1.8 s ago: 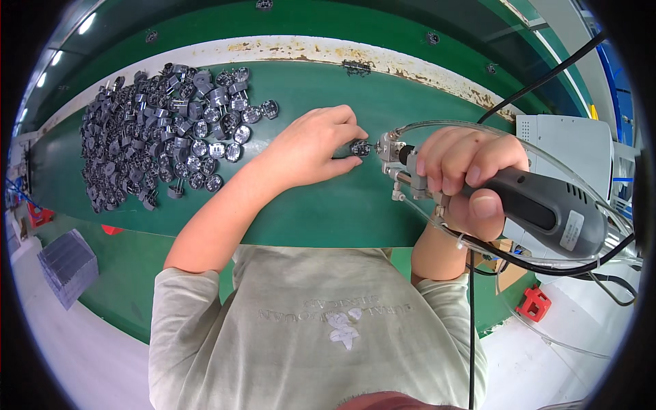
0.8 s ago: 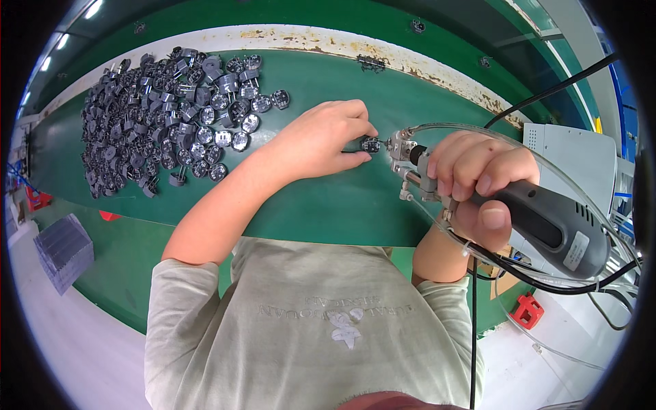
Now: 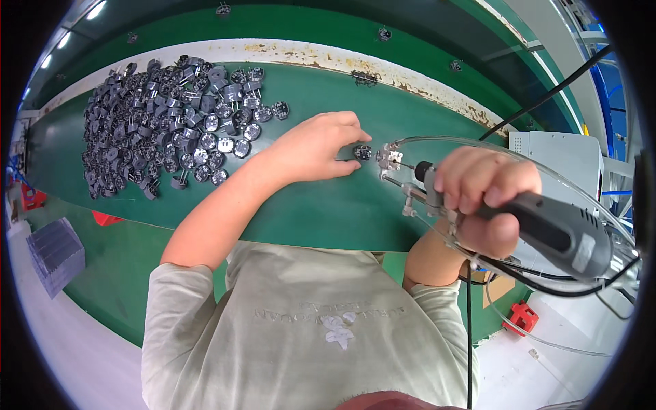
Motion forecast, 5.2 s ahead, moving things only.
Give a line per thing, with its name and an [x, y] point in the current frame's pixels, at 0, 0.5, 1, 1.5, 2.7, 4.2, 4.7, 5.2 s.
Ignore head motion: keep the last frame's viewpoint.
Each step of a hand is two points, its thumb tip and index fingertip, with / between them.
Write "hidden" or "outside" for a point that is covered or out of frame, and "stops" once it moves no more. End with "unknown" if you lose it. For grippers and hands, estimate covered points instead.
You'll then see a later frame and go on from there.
grey electric screwdriver: [533, 220] [504, 201] [499, 202] [491, 215] [530, 207] [513, 204] stops
round black plug insert: [362, 152] [363, 147] [363, 145] [360, 149] hidden [290, 12] stops
round black plug insert: [456, 66] [456, 66] [456, 66] [456, 66] [389, 28] [378, 158] stops
left hand: [354, 163]/[363, 144] [351, 162]/[364, 145] [350, 162]/[364, 145] [353, 162]/[364, 147] [380, 39]/[370, 28] [357, 168]/[362, 150] stops
right hand: [475, 235]/[489, 193] [464, 207]/[463, 180] [438, 209]/[455, 182] [404, 196]/[428, 185] [469, 193]/[494, 173] [459, 203]/[470, 180] [456, 210]/[469, 181] [450, 209]/[466, 182]

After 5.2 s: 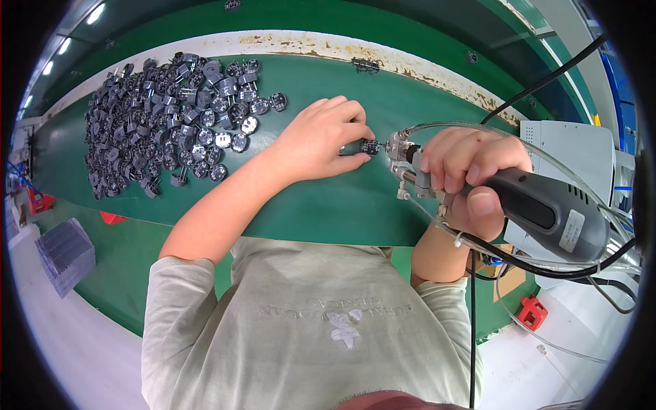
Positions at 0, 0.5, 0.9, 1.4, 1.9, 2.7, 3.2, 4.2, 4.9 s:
grey electric screwdriver: [523, 202] [500, 186] [527, 215] [516, 207] [514, 204] [526, 225] [519, 209] [507, 211] [541, 172]
round black plug insert: [370, 147] [367, 151] [365, 146] [360, 145] [361, 145] [368, 143] [367, 141] [362, 140] [363, 58]
left hand: [362, 157]/[366, 139] [363, 157]/[366, 140] [359, 156]/[370, 138] [362, 155]/[370, 139] [361, 155]/[372, 139] [362, 154]/[360, 145] [359, 158]/[376, 136] [360, 157]/[370, 140] [341, 15]/outside
right hand: [458, 205]/[476, 173] [404, 167]/[440, 153] [479, 225]/[482, 186] [462, 223]/[469, 179] [462, 222]/[467, 177] [494, 253]/[487, 203] [474, 227]/[476, 186] [427, 207]/[446, 180] [495, 143]/[503, 135]

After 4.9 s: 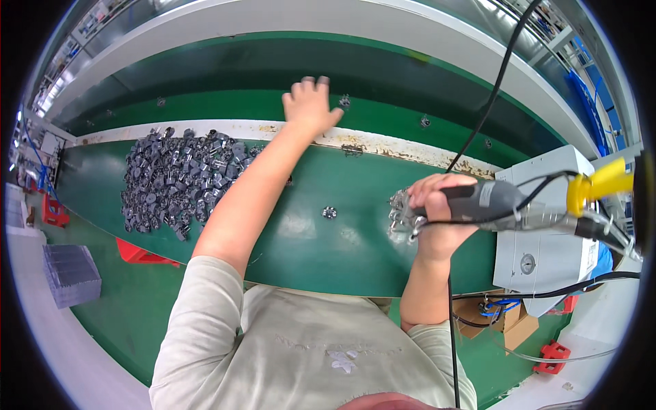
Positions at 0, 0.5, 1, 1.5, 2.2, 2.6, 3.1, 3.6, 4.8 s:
grey electric screwdriver: [477, 203] [479, 230] [448, 220] [435, 225] [456, 230] [436, 222] [446, 228] [468, 236] [477, 222]
round black plug insert: [334, 150] [329, 105] stops
round black plug insert: [344, 101] [356, 216] [351, 215] stops
round black plug insert: [488, 145] [488, 145] [488, 145] [488, 145] [488, 145] [488, 145] [488, 145] [488, 145] [386, 111]
left hand: [336, 107]/[323, 81] [353, 225]/[360, 208] [345, 224]/[350, 208] [347, 224]/[351, 209] [342, 222]/[353, 207] [341, 223]/[355, 208] [348, 221]/[351, 207] [344, 194]/[348, 188] [392, 115]/[380, 105]
right hand: [430, 191]/[441, 185] [433, 240]/[451, 222] [419, 223]/[425, 213] [389, 231]/[411, 217] [428, 246]/[429, 225] [405, 236]/[412, 216] [426, 247]/[424, 224] [442, 251]/[449, 224] [440, 220]/[459, 193]

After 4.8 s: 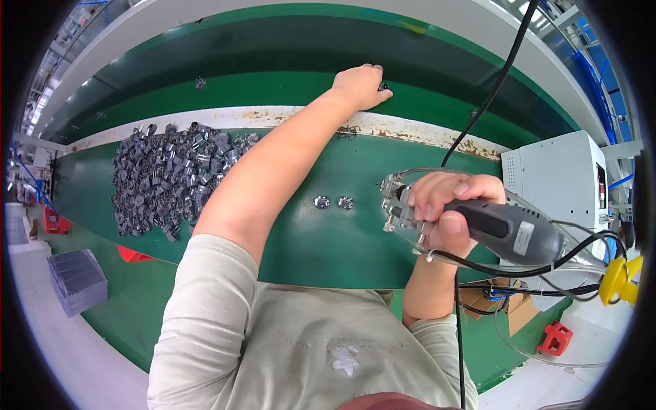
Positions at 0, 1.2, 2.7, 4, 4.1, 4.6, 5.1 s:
grey electric screwdriver: [487, 225] [451, 227] [438, 232] [497, 248] [510, 251] [485, 215] [469, 225]
round black plug insert: [345, 203] [341, 202] [333, 200] [326, 186] [332, 136] [267, 114] [202, 98]
round black plug insert: hidden [372, 90] [372, 90] [372, 90] [372, 90] [361, 95] [341, 204]
left hand: [389, 91]/[375, 81] [339, 211]/[341, 197] [334, 211]/[342, 197] [334, 187]/[334, 175] [331, 139]/[329, 128] [360, 103]/[358, 90] [340, 214]/[345, 197]
right hand: [444, 224]/[467, 189] [421, 246]/[437, 208] [404, 254]/[407, 216] [443, 265]/[454, 230] [467, 254]/[472, 223] [438, 218]/[449, 196] [434, 238]/[436, 211]

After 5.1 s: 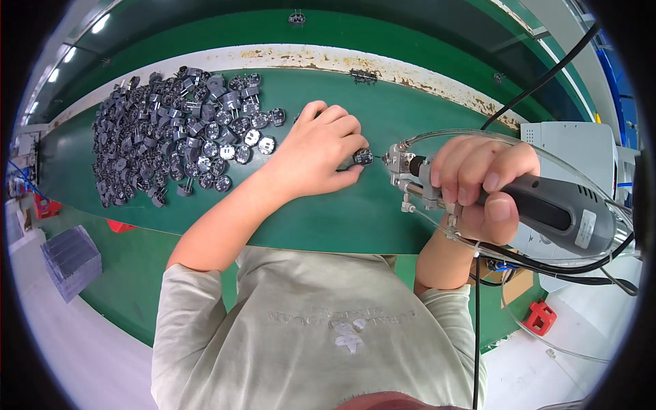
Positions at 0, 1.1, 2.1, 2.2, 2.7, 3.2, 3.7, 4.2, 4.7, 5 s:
grey electric screwdriver: [533, 203] [506, 198] [516, 199] [514, 198] [504, 206] [485, 202] [526, 196] [560, 225] [528, 198] [522, 193]
round black plug insert: [363, 157] [353, 157] [349, 154] [347, 153] [345, 151] [367, 168] [248, 67] [161, 12] stops
round black plug insert: [498, 77] [498, 77] [498, 77] [498, 77] [498, 77] [498, 77] [498, 77] [412, 125] [349, 149] [347, 146]
left hand: [354, 168]/[360, 149] [356, 166]/[361, 149] [354, 165]/[362, 148] [354, 165]/[362, 149] [354, 166]/[362, 149] [354, 167]/[360, 153] [340, 23]/outside [382, 124]/[387, 107] [355, 164]/[363, 144] [355, 163]/[361, 145]
right hand: [496, 212]/[495, 179] [442, 182]/[454, 169] [480, 215]/[473, 179] [477, 213]/[471, 178] [454, 215]/[458, 183] [396, 210]/[424, 187] [461, 193]/[482, 172] [518, 227]/[523, 196] [491, 211]/[494, 177] [489, 203]/[482, 170]

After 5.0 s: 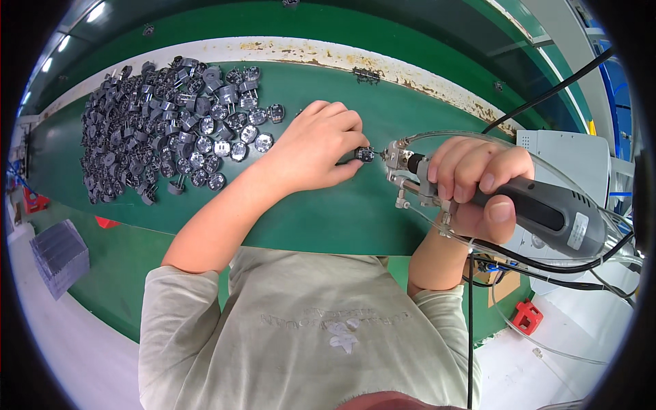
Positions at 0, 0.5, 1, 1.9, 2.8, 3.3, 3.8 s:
grey electric screwdriver: [528, 207] [515, 211] [546, 245] [518, 218] [564, 245] [514, 173] [547, 231]
round black plug insert: [365, 154] [364, 156] [362, 156] [361, 155] [381, 88] hidden hidden
round black plug insert: [498, 86] [498, 86] [498, 86] [498, 86] [498, 86] [498, 86] [404, 173]
left hand: [354, 164]/[360, 146] [355, 165]/[361, 147] [355, 163]/[363, 147] [352, 163]/[362, 147] [354, 90]/[357, 73] [419, 55]/[423, 29] [371, 159]/[379, 140]
right hand: [497, 215]/[491, 182] [446, 195]/[463, 176] [513, 257]/[520, 211] [471, 225]/[473, 194] [518, 237]/[525, 209] [451, 156]/[481, 147] [511, 228]/[517, 202]

